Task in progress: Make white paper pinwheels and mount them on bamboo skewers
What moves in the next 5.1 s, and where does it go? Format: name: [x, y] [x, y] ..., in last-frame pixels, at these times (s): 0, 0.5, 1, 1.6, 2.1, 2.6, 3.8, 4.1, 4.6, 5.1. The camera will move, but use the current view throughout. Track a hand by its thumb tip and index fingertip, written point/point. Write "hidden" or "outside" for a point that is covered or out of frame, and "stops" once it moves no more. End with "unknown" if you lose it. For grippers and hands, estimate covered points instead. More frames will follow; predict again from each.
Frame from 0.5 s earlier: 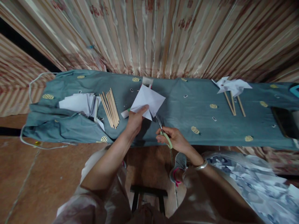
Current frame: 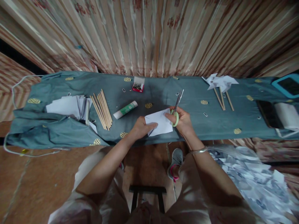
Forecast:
white paper square: [159, 123] [169, 113] [156, 112] [141, 103] [142, 103] [141, 103] [143, 105] stops
green-handled scissors: [176, 110] [192, 103] [180, 107] [156, 128] stops
left hand: [158, 125]/[156, 125] [155, 121]/[154, 124] [156, 111]/[156, 110] [137, 102]/[142, 100] [137, 104]/[141, 99] [137, 104]/[142, 99] [139, 106]/[144, 101] stops
right hand: [165, 114]/[168, 111] [180, 106]/[183, 105] [168, 107]/[171, 108] [151, 133]/[152, 136] [150, 132]/[151, 136] [149, 133]/[151, 136] stops

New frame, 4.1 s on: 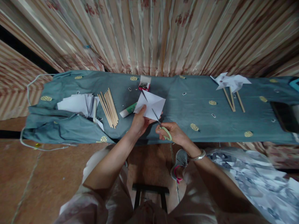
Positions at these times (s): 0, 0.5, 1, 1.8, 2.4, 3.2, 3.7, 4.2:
white paper square: [150, 105] [150, 106] [150, 106] [148, 104] [144, 103] [163, 117] [159, 113] [147, 101]
green-handled scissors: [161, 126] [161, 126] [161, 126] [161, 128] [171, 125] [183, 109] [179, 111] [166, 125]
left hand: [147, 105]/[151, 101] [147, 106]/[150, 102] [147, 105]/[151, 102] [144, 105]/[147, 101] [141, 103]/[143, 100] [157, 110]/[162, 113] [166, 119]/[162, 116] [152, 108]/[148, 104]
right hand: [154, 132]/[157, 134] [154, 131]/[157, 134] [154, 132]/[157, 134] [155, 134]/[158, 136] [166, 129]/[167, 133] [172, 115]/[174, 112] [168, 114]/[171, 112] [162, 130]/[161, 133]

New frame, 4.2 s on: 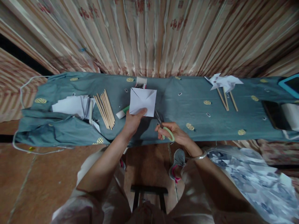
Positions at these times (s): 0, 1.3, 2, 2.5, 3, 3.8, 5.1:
white paper square: [143, 102] [145, 104] [145, 104] [146, 106] [148, 106] stops
left hand: [147, 109]/[144, 105] [150, 111]/[146, 105] [150, 112]/[146, 106] [151, 112]/[148, 109] [152, 113]/[149, 110] stops

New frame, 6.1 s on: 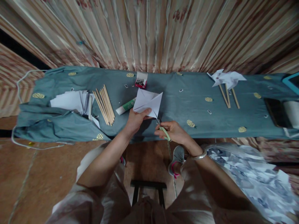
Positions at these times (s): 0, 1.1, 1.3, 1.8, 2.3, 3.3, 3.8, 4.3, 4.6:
white paper square: [148, 103] [160, 112] [160, 113] [159, 114] stops
green-handled scissors: [161, 127] [179, 109] [189, 105] stops
green and white glue stick: [127, 106] [127, 106] [127, 106] [127, 106] [127, 106] [141, 103] [174, 103] [174, 104] [170, 104]
white glue stick cap: [120, 111] [120, 111] [120, 111] [120, 111] [120, 111] [130, 110] [139, 112] [134, 110] [131, 109]
left hand: [152, 110]/[149, 105] [163, 118]/[159, 113] [159, 115]/[157, 111] [158, 125]/[161, 117] [145, 128]/[148, 121] [136, 110]/[136, 109] [145, 113]/[146, 110] [140, 112]/[143, 101] [158, 131]/[161, 120]
right hand: [154, 134]/[157, 134] [181, 112]/[182, 108] [192, 108]/[193, 105] [160, 111]/[164, 102] [171, 108]/[171, 101] [155, 112]/[155, 106] [172, 101]/[169, 106] [167, 106]/[169, 108] [161, 110]/[167, 111]

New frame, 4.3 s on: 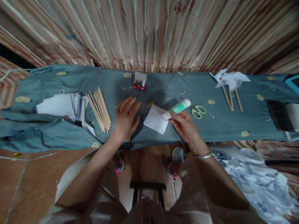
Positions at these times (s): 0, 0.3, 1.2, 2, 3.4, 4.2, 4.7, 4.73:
green and white glue stick: [177, 110] [172, 108] [167, 107] [162, 111] [165, 107] [168, 109] [164, 107] [164, 107]
left hand: [139, 118]/[142, 106] [159, 138]/[162, 126] [159, 139]/[162, 127] stops
right hand: [170, 113]/[171, 114] [163, 115]/[168, 116] [158, 115]/[164, 115] [156, 120]/[161, 119] [158, 117]/[162, 116] [160, 119]/[165, 118] [157, 117]/[162, 116] [157, 117]/[161, 116]

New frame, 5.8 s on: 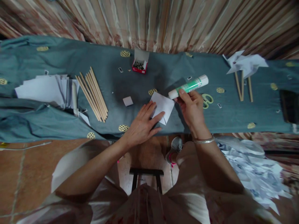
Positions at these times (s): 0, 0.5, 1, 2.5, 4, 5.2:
green and white glue stick: [189, 87] [180, 96] [168, 99] [135, 94] [130, 95] [130, 95]
white glue stick cap: [128, 101] [131, 104] [148, 106] [123, 102] [120, 102] [120, 102]
left hand: [160, 128]/[163, 113] [134, 108]/[134, 98] [150, 111]/[149, 102] [131, 103]/[130, 95] [157, 121]/[161, 118] [158, 119]/[160, 117]
right hand: [180, 90]/[177, 94] [178, 97]/[175, 99] [171, 100]/[169, 100] unknown

